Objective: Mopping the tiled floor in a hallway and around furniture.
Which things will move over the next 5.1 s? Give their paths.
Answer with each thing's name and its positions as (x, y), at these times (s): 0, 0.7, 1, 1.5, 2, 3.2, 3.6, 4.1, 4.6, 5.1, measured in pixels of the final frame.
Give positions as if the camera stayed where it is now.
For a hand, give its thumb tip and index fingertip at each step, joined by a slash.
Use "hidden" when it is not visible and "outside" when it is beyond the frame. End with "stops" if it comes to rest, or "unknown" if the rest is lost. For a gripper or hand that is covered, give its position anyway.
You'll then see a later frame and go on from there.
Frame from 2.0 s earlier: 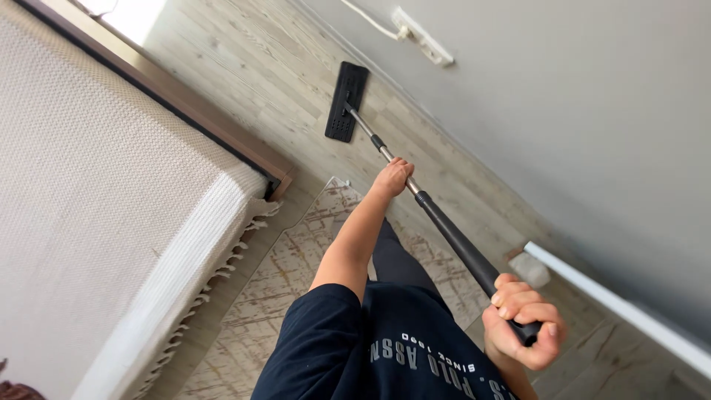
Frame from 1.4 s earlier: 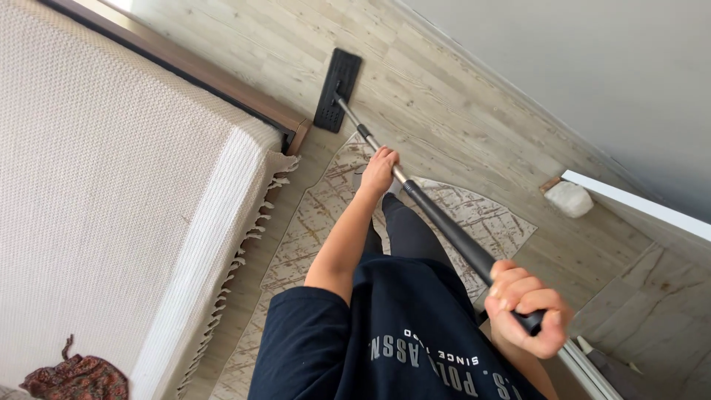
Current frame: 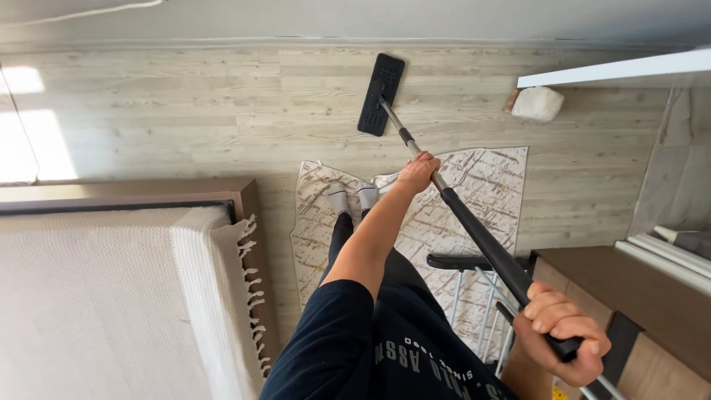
black flat mop with long handle: (448, 194) (381, 224) (470, 218) (588, 185) (571, 145) (586, 169) (586, 180) (655, 172) (646, 136) (705, 142)
white door with brass handle: (617, 71) (617, 71) (617, 71) (617, 71) (617, 71) outside outside outside stops
left hand: (432, 175)/(436, 170) (365, 194)/(362, 194) (435, 187)/(431, 188) (533, 162)/(531, 161) (571, 146)/(584, 138) (579, 170)/(596, 162) (581, 177)/(595, 169) (567, 166)/(570, 158) (550, 141)/(547, 137) (594, 148)/(596, 145)
right hand: (593, 342)/(556, 329) (502, 344)/(487, 342) (645, 344)/(620, 338) outside outside outside outside outside outside outside

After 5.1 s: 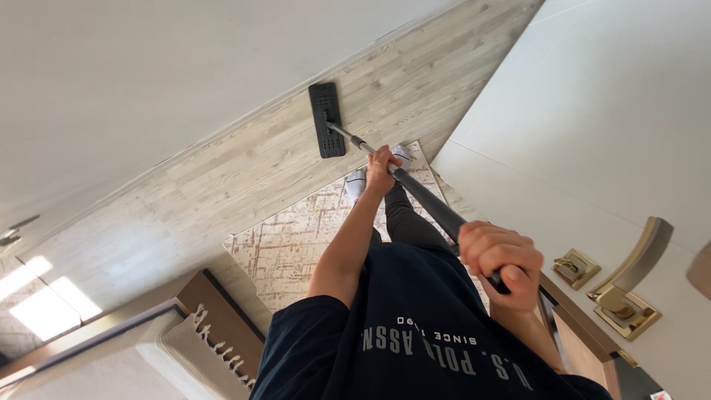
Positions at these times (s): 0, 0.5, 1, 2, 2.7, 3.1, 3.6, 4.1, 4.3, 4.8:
black flat mop with long handle: (400, 174) (433, 183) (424, 190) (542, 63) (493, 158) (414, 208) (380, 231) (290, 233) (326, 223) (396, 218)
left hand: (398, 163)/(396, 161) (415, 174)/(425, 167) (416, 174)/(420, 171) (514, 76)/(519, 70) (472, 152)/(477, 152) (404, 192)/(411, 191) (379, 208)/(384, 207) (308, 205)/(299, 204) (336, 198)/(332, 196) (404, 189)/(395, 188)
right hand: (505, 265)/(484, 276) (579, 370)/(542, 307) (492, 308)/(511, 304) (596, 138)/(571, 134) (581, 296)/(552, 272) (488, 357)/(466, 335) (456, 387)/(433, 365) (308, 341)/(315, 341) (362, 343)/(367, 340) (455, 369)/(438, 353)

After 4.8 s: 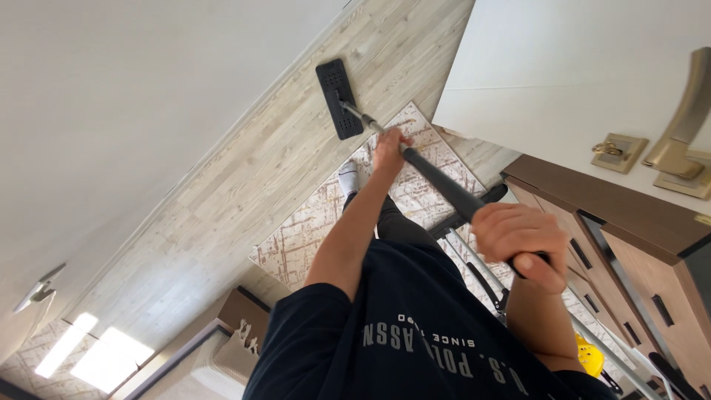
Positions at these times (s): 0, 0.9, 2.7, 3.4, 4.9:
black flat mop with long handle: (410, 154) (386, 174) (387, 144) (412, 126) (476, 121)
white door with brass handle: (578, 83) (656, 26) hidden outside outside
left hand: (411, 137)/(401, 139) (387, 161)/(380, 166) (383, 135)/(379, 136) (401, 122)/(403, 119) (440, 119)/(444, 118)
right hand: (518, 266)/(493, 259) (614, 198)/(660, 166) unknown

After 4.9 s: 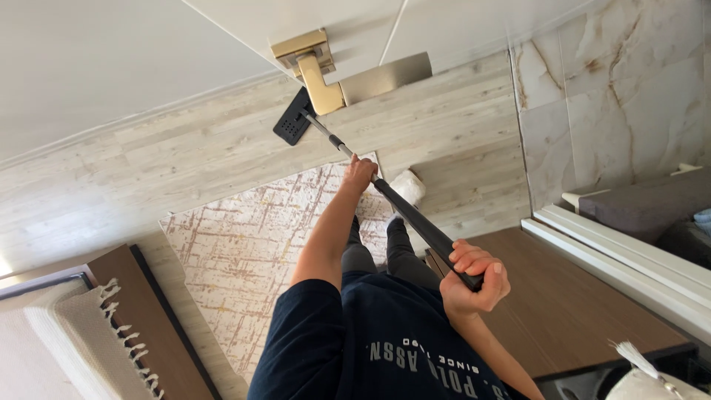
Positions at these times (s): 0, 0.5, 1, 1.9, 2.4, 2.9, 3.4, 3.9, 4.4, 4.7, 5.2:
black flat mop with long handle: (380, 184) (402, 207) (479, 188) (506, 177) (491, 184) (478, 165) (486, 157) (548, 134) (591, 104) (597, 94) (621, 73)
white door with brass handle: (411, 28) (411, 28) (411, 28) (347, 6) outside outside outside outside stops
left hand: (370, 173)/(374, 173) (389, 197)/(394, 196) (459, 172)/(463, 169) (335, 122)/(345, 94) (334, 65)/(342, 44) (325, 32)/(335, 13) (315, 32)/(327, 11) (459, 138)/(458, 113) (528, 123)/(536, 114) (539, 115)/(546, 103) (551, 86)/(552, 81)
right hand: (492, 267)/(472, 272) (530, 299)/(512, 301) (615, 301)/(596, 303) (517, 247)/(513, 239) (530, 244)/(520, 239) (519, 225)/(512, 222) (528, 229)/(518, 226) (588, 216)/(591, 199) outside outside outside

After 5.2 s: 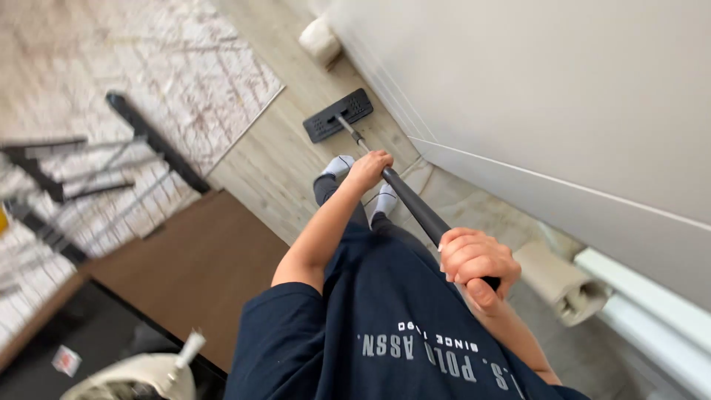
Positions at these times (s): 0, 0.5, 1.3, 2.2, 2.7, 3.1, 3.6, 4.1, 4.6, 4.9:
black flat mop with long handle: (389, 174) (351, 180) (237, 221) (292, 272) (344, 285) (362, 237) (385, 221) (378, 209) (397, 210) (400, 179)
left hand: (384, 168)/(387, 165) (362, 161)/(365, 160) (278, 192)/(269, 191) (313, 239)/(307, 233) (352, 255)/(348, 250) (366, 202)/(364, 210) (391, 181)/(386, 188) (385, 171)/(379, 174) (400, 180)/(393, 178) (395, 155)/(393, 144)
right hand: (471, 281)/(459, 275) (361, 311)/(385, 285) (238, 325)/(249, 317) (335, 382)/(339, 378) (416, 377)/(422, 362) (449, 326)/(455, 301) (501, 345)/(498, 328) (453, 327)/(457, 317) (495, 352)/(485, 336) (483, 302)/(468, 290)

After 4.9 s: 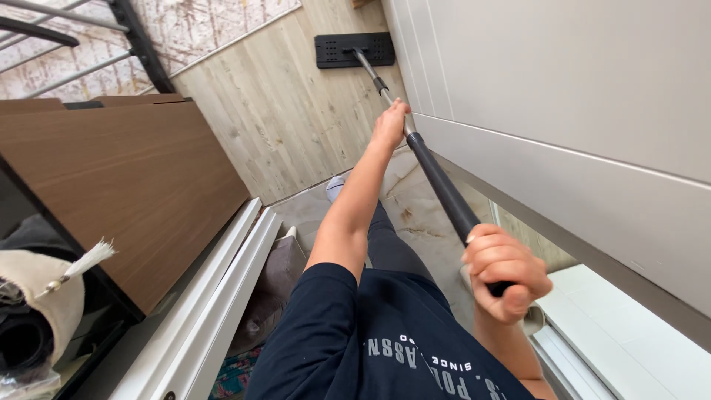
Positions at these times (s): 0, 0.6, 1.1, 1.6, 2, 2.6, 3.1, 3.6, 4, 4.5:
black flat mop with long handle: (414, 140) (446, 210) (367, 244) (386, 232) (425, 213) (361, 251) (300, 192) (338, 239) (337, 247) (307, 236)
left hand: (405, 122)/(408, 109) (433, 187)/(439, 185) (361, 214)/(369, 213) (377, 201)/(383, 200) (422, 190)/(424, 184) (362, 225)/(366, 220) (313, 157)/(315, 153) (343, 206)/(343, 199) (344, 212)/(343, 204) (313, 202)/(302, 200)
right hand: (504, 294)/(477, 277) (569, 380)/(531, 360) outside/(449, 391) outside (477, 369)/(490, 369) (462, 392)/(459, 386) (356, 373)/(354, 349) outside/(407, 396) outside (405, 339)/(377, 331)

